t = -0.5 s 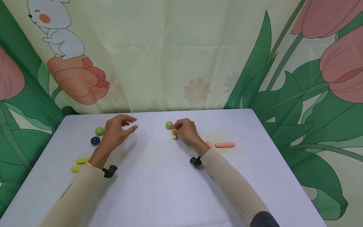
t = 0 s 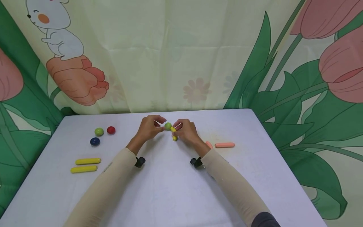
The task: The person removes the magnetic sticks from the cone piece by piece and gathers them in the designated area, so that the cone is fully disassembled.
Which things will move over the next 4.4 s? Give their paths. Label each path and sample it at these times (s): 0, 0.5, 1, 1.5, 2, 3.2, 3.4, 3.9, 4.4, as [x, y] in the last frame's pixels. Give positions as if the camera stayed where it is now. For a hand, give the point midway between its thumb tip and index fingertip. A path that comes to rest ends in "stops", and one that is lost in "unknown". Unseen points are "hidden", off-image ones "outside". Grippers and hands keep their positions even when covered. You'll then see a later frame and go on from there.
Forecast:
green magnetic ball: [168, 126] [169, 129] [169, 129] [170, 130] [169, 130] [169, 130] [169, 130] [163, 131] [140, 133]
curved yellow magnetic stick: [175, 135] [175, 137] [175, 138] [180, 143] [189, 144] [197, 151] stops
left hand: [166, 125] [171, 129] [171, 129] [172, 130] [172, 130] [171, 130] [171, 130] [165, 131] [141, 133]
right hand: [174, 131] [174, 134] [174, 134] [178, 138] [188, 139] [196, 146] stops

